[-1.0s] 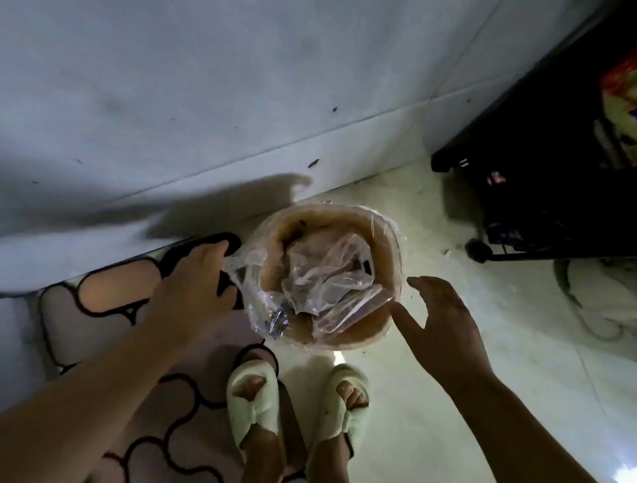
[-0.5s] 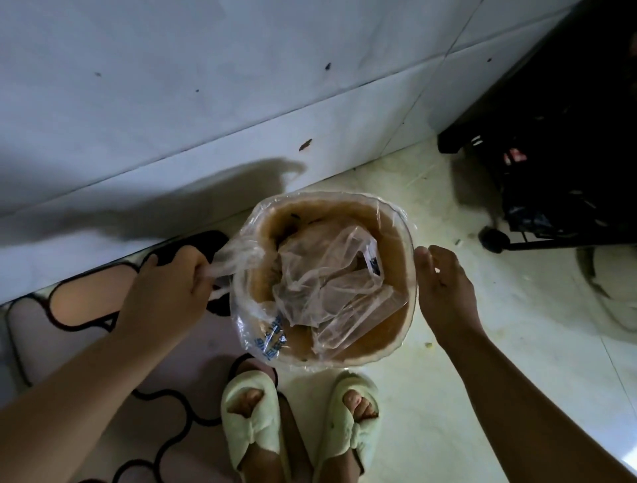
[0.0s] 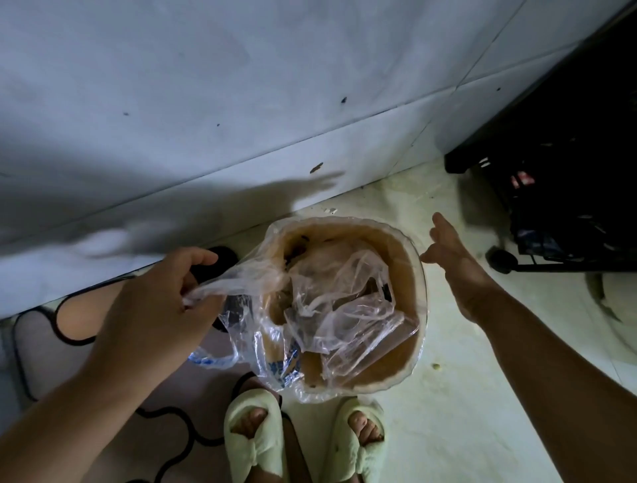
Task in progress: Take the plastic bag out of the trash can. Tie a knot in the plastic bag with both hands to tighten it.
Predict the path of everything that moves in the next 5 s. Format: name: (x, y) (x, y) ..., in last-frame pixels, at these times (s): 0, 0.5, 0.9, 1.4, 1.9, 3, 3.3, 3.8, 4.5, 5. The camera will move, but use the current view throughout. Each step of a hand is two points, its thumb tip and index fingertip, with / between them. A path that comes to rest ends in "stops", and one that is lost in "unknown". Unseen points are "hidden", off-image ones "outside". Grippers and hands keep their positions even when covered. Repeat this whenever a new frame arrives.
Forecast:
clear plastic bag with blue print: (323, 309) (329, 312) (352, 351) (345, 321) (359, 338) (341, 330) (340, 328) (339, 337) (339, 331) hidden
left hand: (220, 291)/(222, 256) (233, 310)/(229, 278) (316, 368)/(347, 282) (418, 361)/(431, 263) (363, 325)/(357, 314) (327, 262)/(381, 321) (352, 312)/(351, 340) (337, 303)/(332, 317) (338, 331)/(351, 335) unknown
right hand: (412, 251)/(427, 211) (415, 285)/(428, 223) (449, 360)/(437, 266) (411, 361)/(403, 269) (431, 310)/(424, 322) (415, 328)/(385, 328) (423, 323)/(410, 286) (378, 314)/(372, 314) (380, 333)/(349, 344) unknown

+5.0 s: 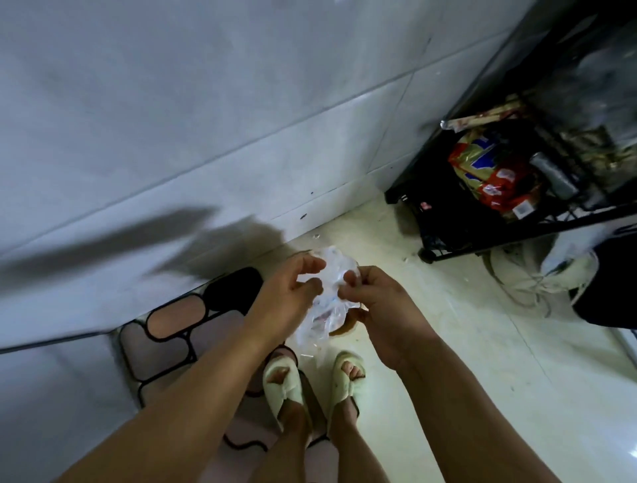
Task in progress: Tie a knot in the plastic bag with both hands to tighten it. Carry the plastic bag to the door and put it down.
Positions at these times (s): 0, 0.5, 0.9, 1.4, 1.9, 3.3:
clear plastic bag with blue print: (326, 297) (541, 443) hidden hidden hidden outside
left hand: (318, 277)/(327, 260) (507, 394)/(491, 337) outside unknown
right hand: (339, 288)/(336, 280) outside unknown

